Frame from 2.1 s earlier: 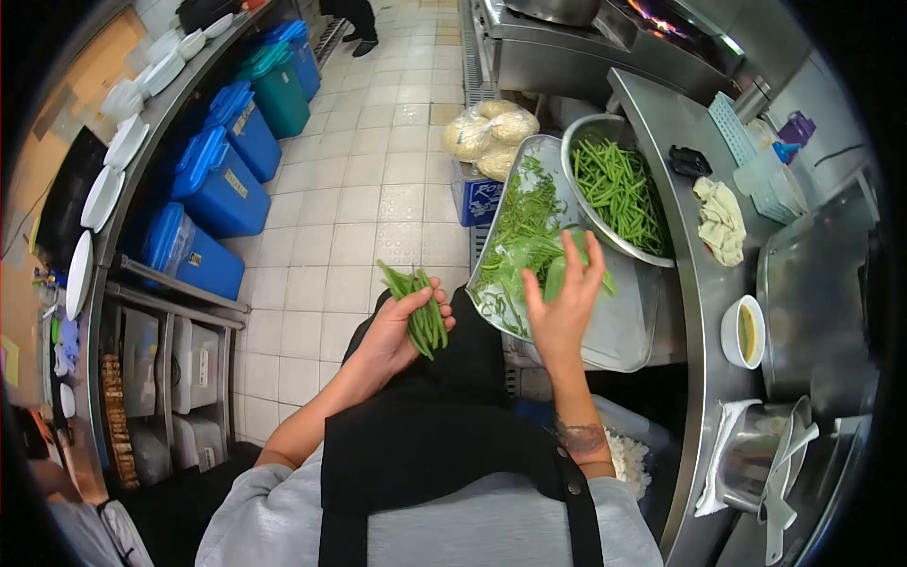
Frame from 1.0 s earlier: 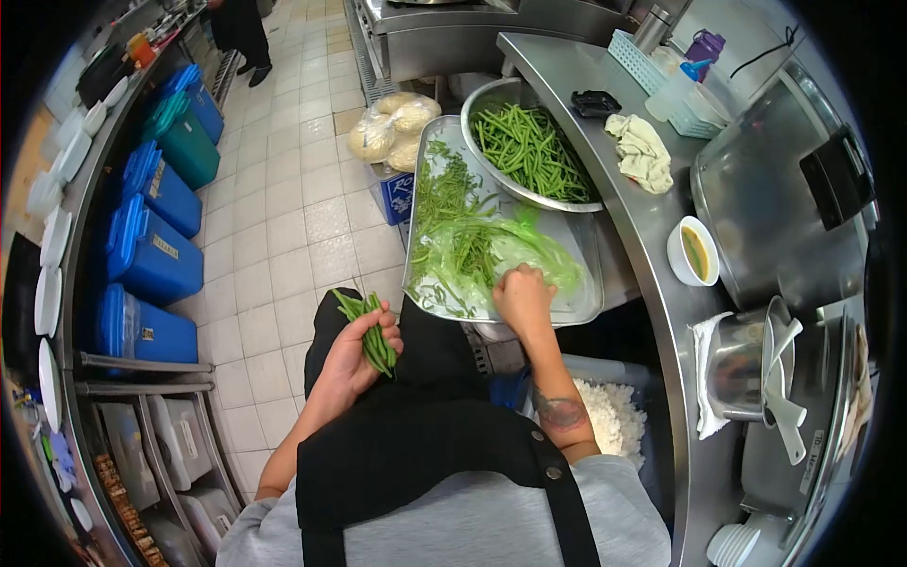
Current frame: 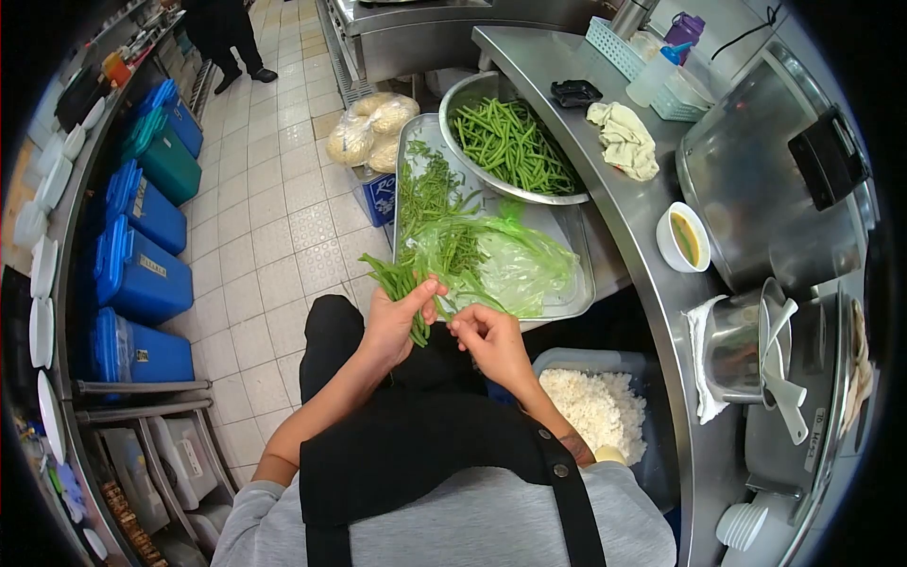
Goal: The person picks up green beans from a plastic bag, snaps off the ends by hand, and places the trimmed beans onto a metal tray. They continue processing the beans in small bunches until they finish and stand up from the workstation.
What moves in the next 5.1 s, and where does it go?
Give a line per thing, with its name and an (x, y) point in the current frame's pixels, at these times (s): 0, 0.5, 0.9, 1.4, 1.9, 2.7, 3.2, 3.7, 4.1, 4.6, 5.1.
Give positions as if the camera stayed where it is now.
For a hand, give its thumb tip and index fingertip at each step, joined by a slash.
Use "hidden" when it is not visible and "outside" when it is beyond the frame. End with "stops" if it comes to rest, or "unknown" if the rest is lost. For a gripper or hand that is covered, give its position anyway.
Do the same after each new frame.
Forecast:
bunch of green beans: (405, 295) (439, 328) (430, 335) (424, 326) (416, 329) (435, 332) (425, 324) (414, 321) (405, 314) (386, 311) (399, 319)
left hand: (432, 281)/(434, 278) (463, 344)/(455, 343) (454, 353)/(444, 351) (455, 348)/(445, 347) (447, 343)/(436, 347) (454, 341)/(445, 336) (451, 334)/(442, 344) (445, 328)/(434, 334) (433, 312)/(426, 324) (414, 301)/(408, 318) (424, 309)/(421, 326)
right hand: (456, 324)/(454, 328) (479, 312)/(469, 316) (464, 352)/(463, 354) (460, 321)/(452, 327) (497, 312)/(505, 304) (468, 340)/(468, 334) (452, 320)/(455, 326) (452, 319)/(453, 322) (448, 319)/(446, 326) (433, 329)/(430, 332) (433, 345)/(432, 345)

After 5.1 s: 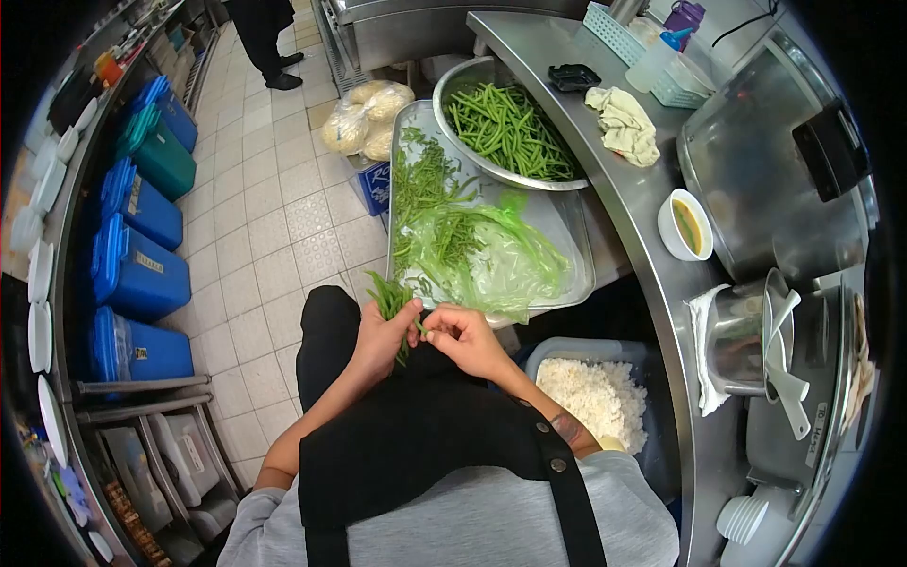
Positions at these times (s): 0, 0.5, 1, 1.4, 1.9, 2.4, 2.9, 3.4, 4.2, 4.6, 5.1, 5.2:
bunch of green beans: (394, 309) (399, 312) (392, 328) (411, 258) hidden hidden hidden hidden hidden hidden hidden hidden
a few green beans: hidden hidden hidden hidden hidden hidden hidden (453, 244) (441, 246) (430, 257) (418, 258) (415, 259)
left hand: (419, 299)/(416, 316) (425, 313)/(422, 328) (409, 307)/(412, 321) (422, 286)/(413, 279) (520, 166)/(516, 106) (319, 315)/(318, 312) (386, 309)/(385, 301) (453, 259)/(447, 240) (444, 259)/(440, 262) (431, 263)/(425, 259) (421, 282)/(424, 275) (411, 257)/(417, 254)
right hand: (429, 335)/(428, 336) (431, 347)/(431, 350) (485, 290)/(496, 252) (472, 300)/(470, 293) (480, 306)/(478, 299) (481, 271)/(474, 259) (467, 241)/(468, 227) (459, 243)/(466, 234) (452, 244)/(452, 234) (447, 251)/(451, 247) (419, 284)/(418, 288) (426, 256)/(423, 267)

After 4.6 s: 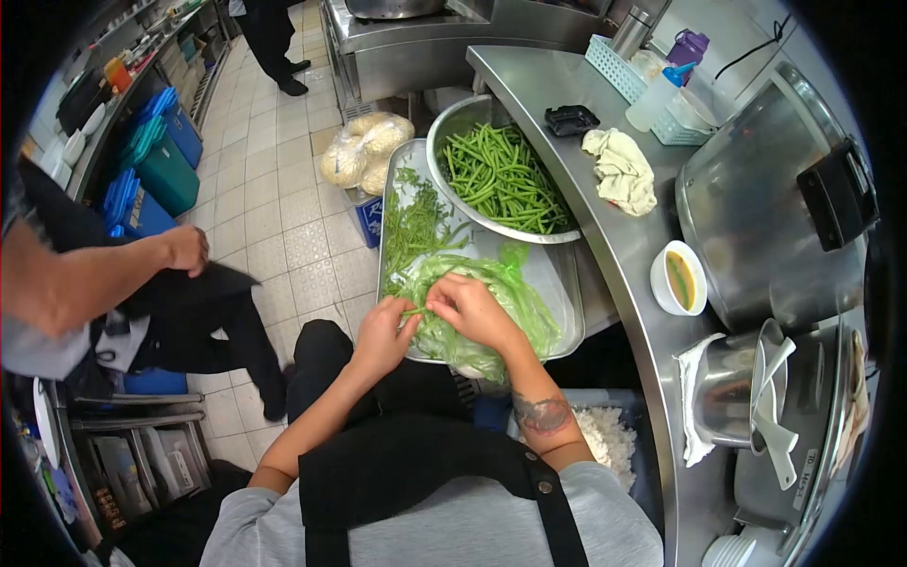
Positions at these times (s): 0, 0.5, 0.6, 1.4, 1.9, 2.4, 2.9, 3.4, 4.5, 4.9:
a few green beans: (415, 310) (403, 312) (400, 312) (382, 319) (375, 326) (382, 327) (385, 328) (387, 328) (392, 329) (399, 307)
left hand: (417, 316)/(411, 311) (407, 334)/(410, 327) (396, 310)/(403, 307) (381, 300)/(414, 294) (384, 310)/(402, 326) (396, 319)/(405, 335) (398, 323)/(404, 337) (398, 325)/(404, 337) (406, 328)/(408, 336) (413, 305)/(419, 299)
right hand: (433, 307)/(437, 301) (403, 339)/(402, 342) (411, 312)/(407, 322) (431, 284)/(422, 307) (486, 276)/(486, 261) (476, 276)/(478, 262) (475, 283)/(483, 274) (472, 286)/(477, 279) (462, 284)/(459, 271) (452, 266)/(441, 263)

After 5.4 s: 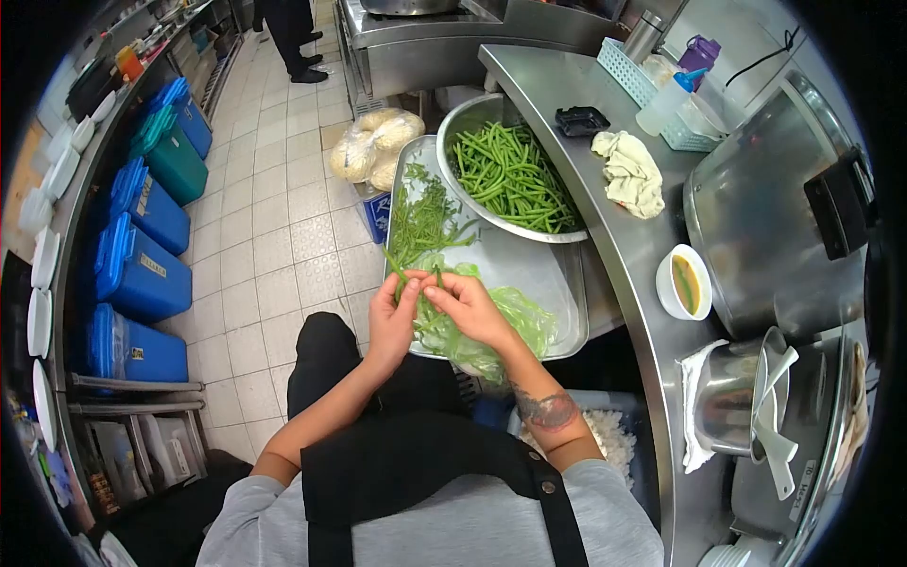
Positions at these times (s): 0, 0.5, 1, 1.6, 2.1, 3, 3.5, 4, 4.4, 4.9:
green plastic bag: (483, 320) (480, 317) (465, 309) (480, 309) stops
a few green beans: (401, 286) (398, 283) (417, 324) (407, 326) (402, 326) (392, 321) (386, 318) (400, 310) (398, 305) (391, 308)
left hand: (415, 281)/(424, 277) (411, 279)/(419, 280) (427, 323)/(423, 337) (407, 326)/(410, 339) (397, 330)/(398, 338) (384, 305)/(381, 334) (398, 315)/(413, 327) (401, 321)/(414, 320) (388, 316)/(395, 313) (382, 319)/(387, 315)
right hand: (428, 291)/(418, 294) (425, 301)/(423, 314) (503, 239)/(485, 240) (424, 318)/(432, 319) (428, 321)/(424, 319) (469, 258)/(461, 266) (430, 289)/(413, 285) (427, 290)/(423, 287) (435, 284)/(436, 290) (427, 291)/(426, 291)

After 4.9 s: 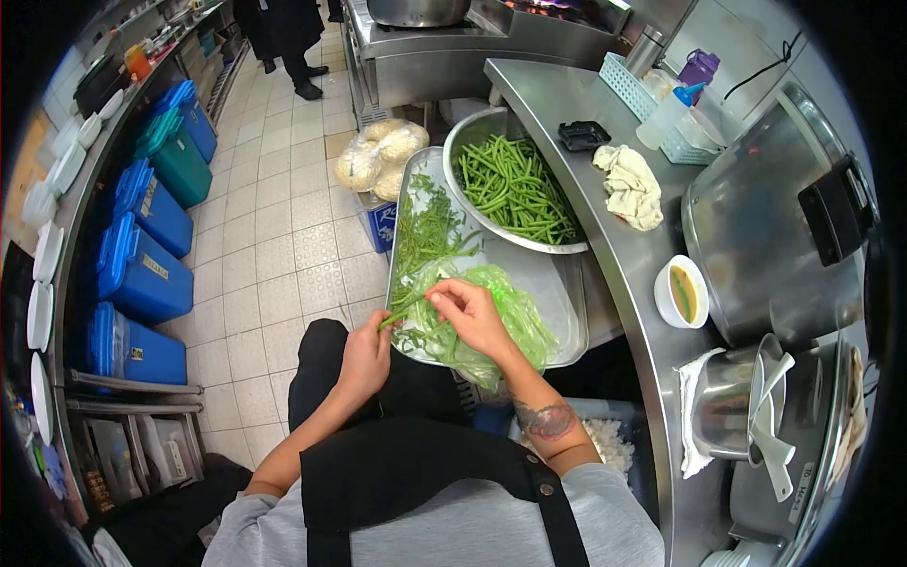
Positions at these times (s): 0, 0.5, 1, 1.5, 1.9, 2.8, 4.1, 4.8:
a few green beans: (397, 315) (405, 324) (395, 321) (385, 306) (387, 313) (369, 307) (373, 328) (373, 328)
left hand: (388, 325)/(393, 322) (396, 334)/(400, 329) (397, 325)/(404, 328) (391, 303)/(411, 306) (397, 308)/(416, 310) (377, 311)/(389, 314) (376, 334)/(378, 351) (377, 334)/(378, 352)
right hand: (433, 299)/(431, 299) (431, 306)/(435, 312) (446, 285)/(446, 301) (401, 341)/(404, 351) (408, 338)/(412, 341) (454, 277)/(450, 278) (440, 267)/(444, 259) (442, 260)/(444, 264)

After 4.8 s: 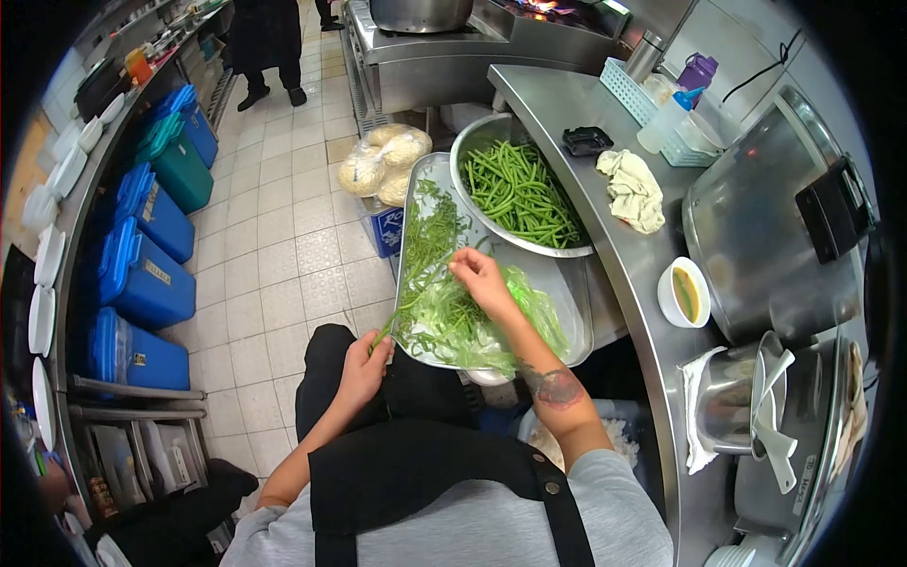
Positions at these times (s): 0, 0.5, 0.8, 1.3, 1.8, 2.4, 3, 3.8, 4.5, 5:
a few green beans: (384, 332) (387, 334) (393, 339) (400, 341) (370, 319) (396, 340) (459, 167) hidden hidden hidden
left hand: (388, 338)/(389, 355) (396, 339)/(396, 354) (403, 341)/(399, 355) (409, 347)/(404, 356) (379, 327)/(389, 338) (402, 344)/(413, 352) (481, 166)/(491, 183) (365, 404)/(338, 367) (343, 348)/(325, 326) (362, 401)/(359, 384)
right hand: (451, 265)/(452, 268) (425, 334)/(418, 329) (422, 338)/(415, 334) (419, 340)/(415, 336) (464, 271)/(457, 268) (428, 303)/(413, 279) (516, 243)/(506, 243) (499, 260)/(498, 267) (408, 454)/(410, 445) (429, 437)/(445, 414)

